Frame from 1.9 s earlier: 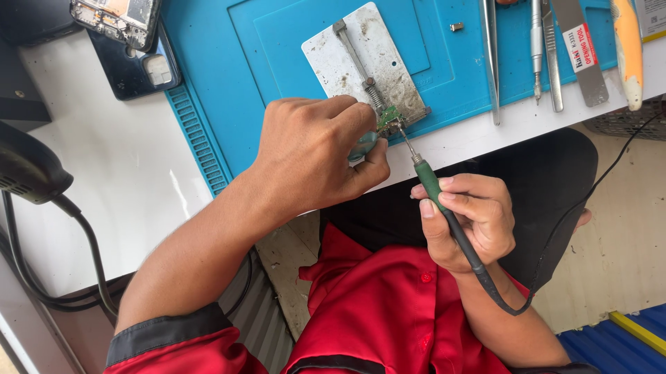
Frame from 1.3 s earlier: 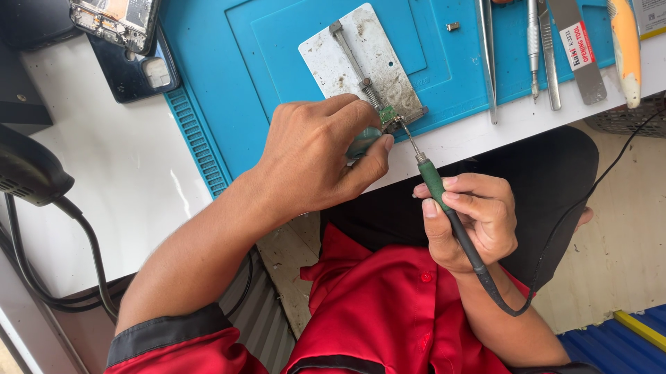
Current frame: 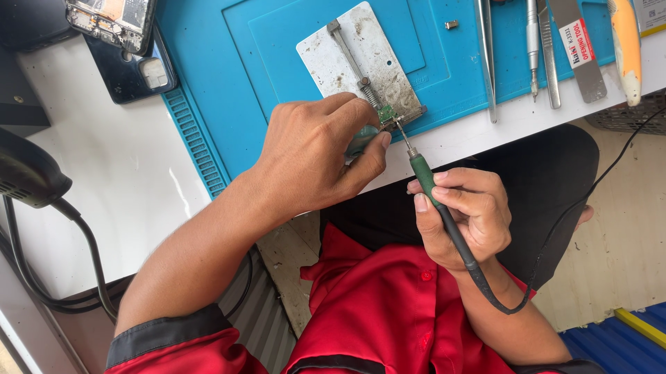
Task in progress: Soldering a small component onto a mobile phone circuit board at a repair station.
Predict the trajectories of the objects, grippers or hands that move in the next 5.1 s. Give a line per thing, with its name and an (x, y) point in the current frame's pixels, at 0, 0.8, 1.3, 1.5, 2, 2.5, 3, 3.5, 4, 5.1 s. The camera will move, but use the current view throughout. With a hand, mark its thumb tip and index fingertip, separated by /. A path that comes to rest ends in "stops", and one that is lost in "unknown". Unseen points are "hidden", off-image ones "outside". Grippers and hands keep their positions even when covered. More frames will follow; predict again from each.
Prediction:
left hand: (388, 134)/(366, 132) (376, 117)/(343, 131) (379, 137)/(354, 138) (380, 137)/(353, 140) (387, 135)/(358, 138) (391, 135)/(363, 136) (387, 136)/(358, 136) (382, 130)/(355, 132) (380, 126)/(352, 131) (382, 137)/(353, 140)

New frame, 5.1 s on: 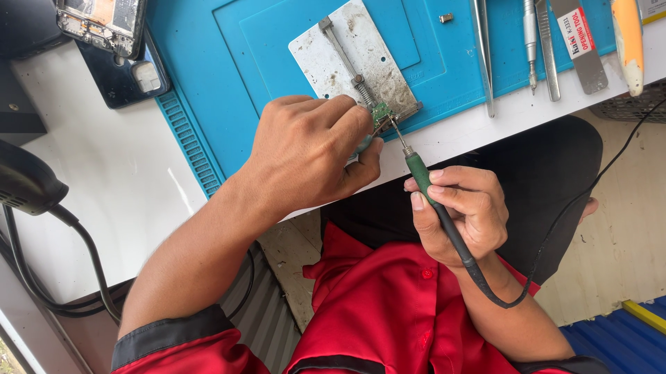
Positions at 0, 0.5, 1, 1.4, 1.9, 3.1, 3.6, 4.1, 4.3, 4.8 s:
pale blue-green desoldering wick spool: (362, 145) (362, 139) (359, 122) (357, 108) (357, 107) (360, 128) (355, 123) (350, 123) (353, 131) (362, 143)
left hand: (376, 135)/(346, 139) (378, 131)/(346, 137) (378, 111)/(341, 115) (379, 106)/(344, 105) (376, 105)/(344, 103) (378, 123)/(346, 125) (372, 114)/(340, 121) (371, 113)/(340, 123) (376, 120)/(337, 135) (385, 136)/(341, 148)

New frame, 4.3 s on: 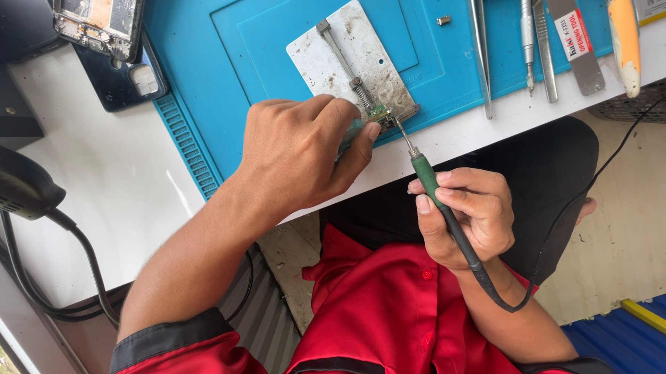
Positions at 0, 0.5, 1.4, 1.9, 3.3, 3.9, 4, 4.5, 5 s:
pale blue-green desoldering wick spool: (352, 134) (361, 146) (373, 162) (377, 166) (372, 156) (372, 157) (372, 156) (375, 160) (376, 160)
left hand: (375, 123)/(336, 138) (384, 139)/(340, 151) (402, 168)/(350, 164) (395, 181)/(354, 167) (392, 164)/(347, 162) (390, 163)/(345, 163) (391, 164)/(346, 164) (394, 166)/(350, 164) (395, 167)/(353, 164)

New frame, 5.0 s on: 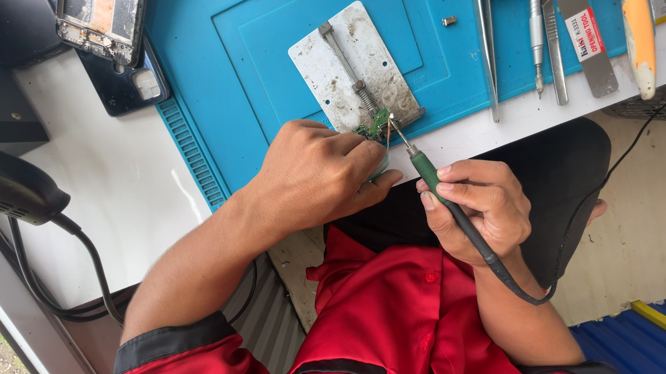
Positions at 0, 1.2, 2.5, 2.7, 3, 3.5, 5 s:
left hand: (399, 171)/(356, 168) (403, 176)/(357, 173) (402, 176)/(356, 178) (402, 177)/(354, 179) (402, 178)/(354, 180) (402, 177)/(352, 182) (391, 155)/(344, 166)

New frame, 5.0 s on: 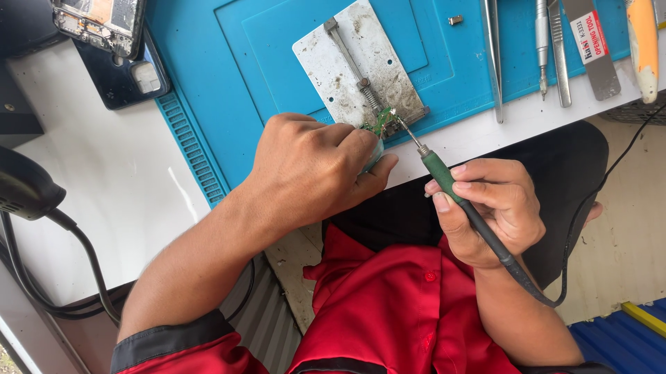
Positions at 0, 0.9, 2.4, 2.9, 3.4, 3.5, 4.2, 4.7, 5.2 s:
green and black soldering iron: (463, 202) (458, 204) (473, 194) (467, 197) (456, 201) (450, 204) (441, 206) stops
left hand: (395, 155)/(347, 164) (399, 168)/(352, 171) (402, 167)/(357, 169) (398, 155)/(353, 165) (398, 154)/(352, 161) (398, 156)/(354, 161) (395, 142)/(363, 140) (397, 142)/(368, 135) (392, 141)/(364, 142)
right hand: (441, 191)/(460, 188) (437, 192)/(455, 190) (454, 188)/(469, 178) (448, 191)/(464, 184) (438, 195)/(456, 190) (434, 197)/(453, 192) (428, 200)/(445, 196) (423, 201)/(438, 198) (425, 205)/(439, 201)

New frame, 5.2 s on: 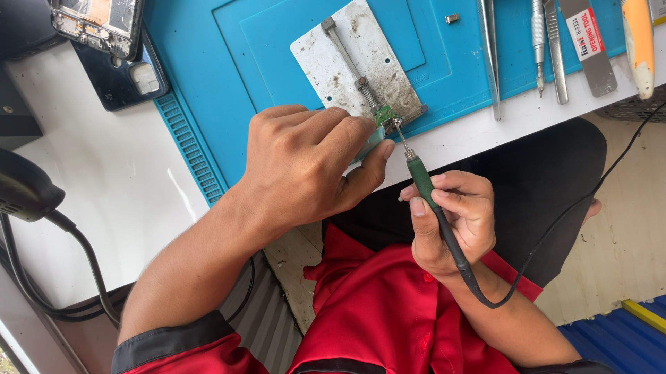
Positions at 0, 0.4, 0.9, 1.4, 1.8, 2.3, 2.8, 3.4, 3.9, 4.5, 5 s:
right hand: (423, 203)/(437, 199) (420, 197)/(434, 193) (422, 200)/(437, 197) (424, 202)/(439, 198) (419, 197)/(433, 193) (416, 198)/(432, 194) (418, 199)/(434, 196) (413, 196)/(429, 195) (409, 199)/(426, 196) (417, 194)/(435, 190) (410, 197)/(427, 194)

